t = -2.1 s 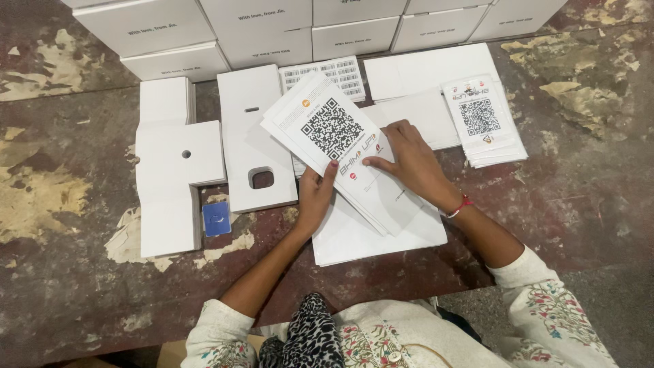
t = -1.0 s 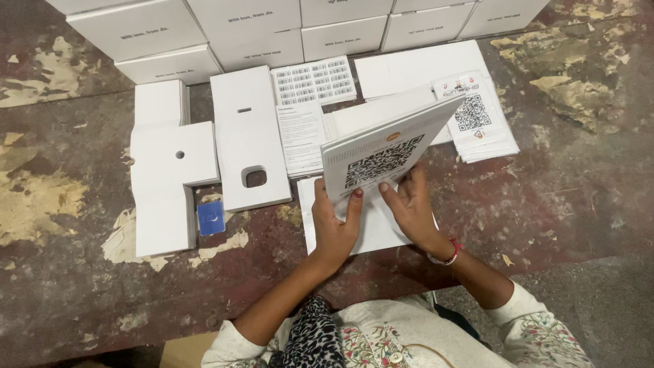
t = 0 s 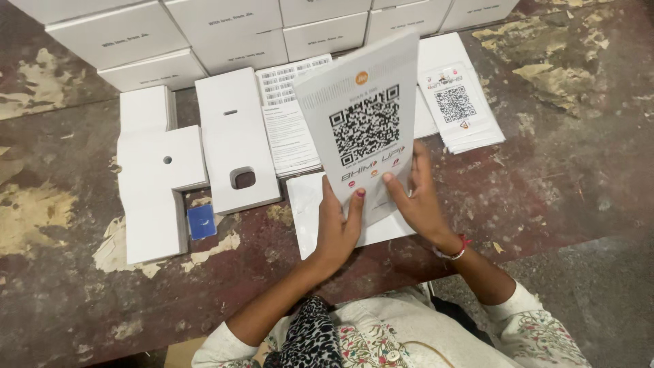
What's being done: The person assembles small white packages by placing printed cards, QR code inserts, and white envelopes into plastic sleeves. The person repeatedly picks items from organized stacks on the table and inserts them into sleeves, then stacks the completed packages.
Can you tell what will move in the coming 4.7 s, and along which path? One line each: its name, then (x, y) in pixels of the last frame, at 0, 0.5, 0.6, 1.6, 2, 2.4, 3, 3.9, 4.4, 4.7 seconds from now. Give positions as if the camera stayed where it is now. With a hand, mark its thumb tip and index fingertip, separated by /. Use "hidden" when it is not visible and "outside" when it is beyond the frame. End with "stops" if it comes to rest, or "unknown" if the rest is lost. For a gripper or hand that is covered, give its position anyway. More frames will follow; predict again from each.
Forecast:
stack of large QR code cards: (363, 131) (473, 107) (499, 97) (522, 84) stops
left hand: (360, 191)/(347, 170) (382, 207)/(392, 191) (376, 210)/(387, 198) (369, 210)/(384, 208) stops
right hand: (387, 178)/(403, 143) (499, 123)/(513, 88) (519, 107)/(537, 74) (541, 87)/(553, 67) (539, 86)/(551, 65) (537, 86)/(548, 66) (533, 87)/(548, 68) (430, 118)/(459, 76) (440, 121)/(467, 82) (444, 123)/(471, 85)

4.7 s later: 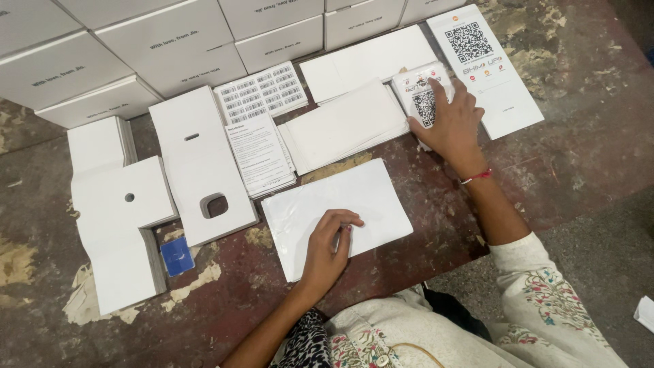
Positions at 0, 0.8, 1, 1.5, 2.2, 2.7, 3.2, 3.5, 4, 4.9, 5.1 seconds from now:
right hand: (413, 122)/(435, 80) (412, 123)/(441, 78) (411, 109)/(435, 70) (370, 106)/(366, 82) (357, 109)/(340, 98) (331, 115)/(310, 105) (320, 127)/(315, 107) (322, 130)/(320, 108) (324, 129)/(326, 105) (396, 86)/(401, 70) (396, 89)/(403, 68)

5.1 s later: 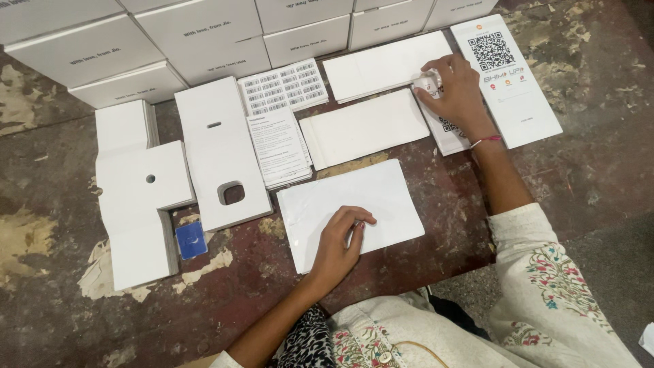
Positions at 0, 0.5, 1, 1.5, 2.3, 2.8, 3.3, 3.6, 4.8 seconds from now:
left hand: (361, 226)/(371, 222) (360, 226)/(371, 223) (360, 226)/(371, 223) (362, 227)/(370, 221) (355, 242)/(353, 223) (355, 238)/(354, 221) (357, 240)/(356, 225) (355, 241)/(355, 226) (291, 185)/(282, 148)
right hand: (418, 92)/(427, 72) (417, 98)/(424, 79) (417, 101)/(424, 84) (420, 96)/(428, 80) (410, 86)/(385, 40) (412, 88)/(391, 44) (412, 88)/(388, 40) (409, 80)/(389, 35) (294, 116)/(286, 100)

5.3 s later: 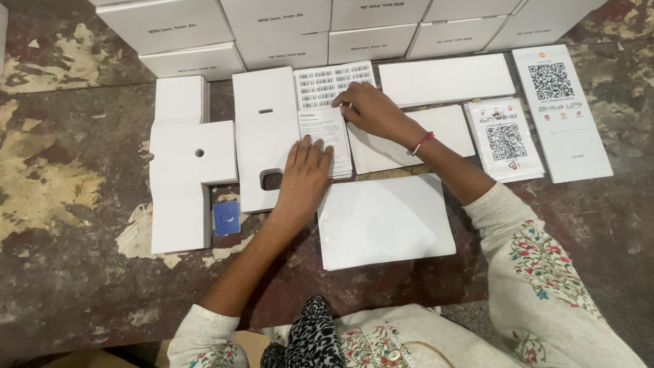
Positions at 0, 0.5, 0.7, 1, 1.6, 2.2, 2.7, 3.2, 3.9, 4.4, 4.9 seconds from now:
left hand: (328, 179)/(328, 147) (329, 181)/(327, 145) (319, 173)/(327, 146) (316, 176)/(327, 147) (319, 173)/(326, 147) (317, 174)/(324, 148) (315, 175)/(320, 147) stops
right hand: (343, 111)/(338, 107) (326, 116)/(323, 116) (329, 117)/(324, 115) (327, 117)/(322, 114) (327, 120)/(322, 116) (322, 123)/(321, 118) (325, 118)/(326, 115) (325, 119)/(324, 115) stops

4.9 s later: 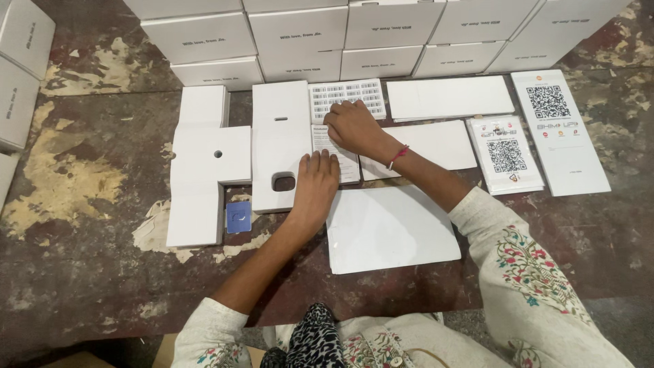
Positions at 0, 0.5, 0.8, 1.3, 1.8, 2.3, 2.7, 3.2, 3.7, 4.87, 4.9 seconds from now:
left hand: (323, 183)/(330, 156) (325, 180)/(332, 157) (325, 181)/(330, 158) (326, 183)/(332, 160) (325, 182)/(330, 159) (348, 190)/(352, 170) (345, 193)/(352, 169) (345, 202)/(354, 169) (339, 194)/(344, 163) (370, 200)/(352, 165) (371, 200)/(352, 166)
right hand: (333, 128)/(332, 127) (335, 129)/(332, 127) (338, 128)/(336, 126) (341, 128)/(337, 126) (344, 120)/(336, 119) (342, 137)/(323, 131) (338, 137)/(317, 127) (339, 137)/(317, 125) (366, 149)/(366, 144) (362, 177)/(361, 148) (362, 178)/(360, 148)

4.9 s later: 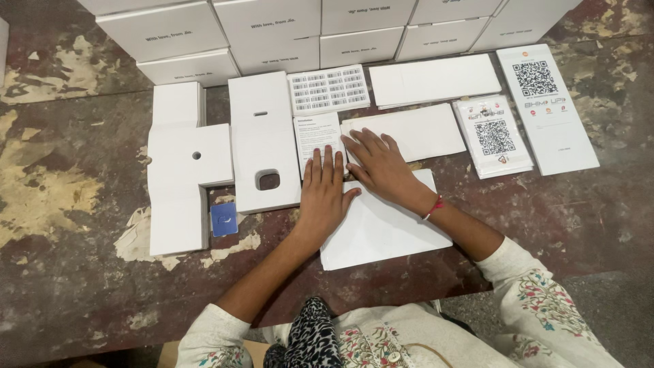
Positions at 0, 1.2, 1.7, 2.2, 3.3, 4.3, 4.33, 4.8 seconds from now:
stack of large QR code cards: (547, 108) (554, 112) (552, 114) (591, 89) (602, 100) (548, 113) (546, 112) (552, 112)
left hand: (359, 190)/(337, 155) (458, 211)/(464, 178) (437, 216)/(443, 182) (430, 209)/(437, 174) (409, 205)/(415, 177) (397, 210)/(399, 185) stops
right hand: (348, 167)/(344, 136) (525, 137)/(576, 105) (528, 139)/(572, 111) (608, 107)/(616, 107) (610, 107)/(645, 91) (567, 117)/(586, 109) (566, 118)/(585, 110) (571, 111)/(592, 100)

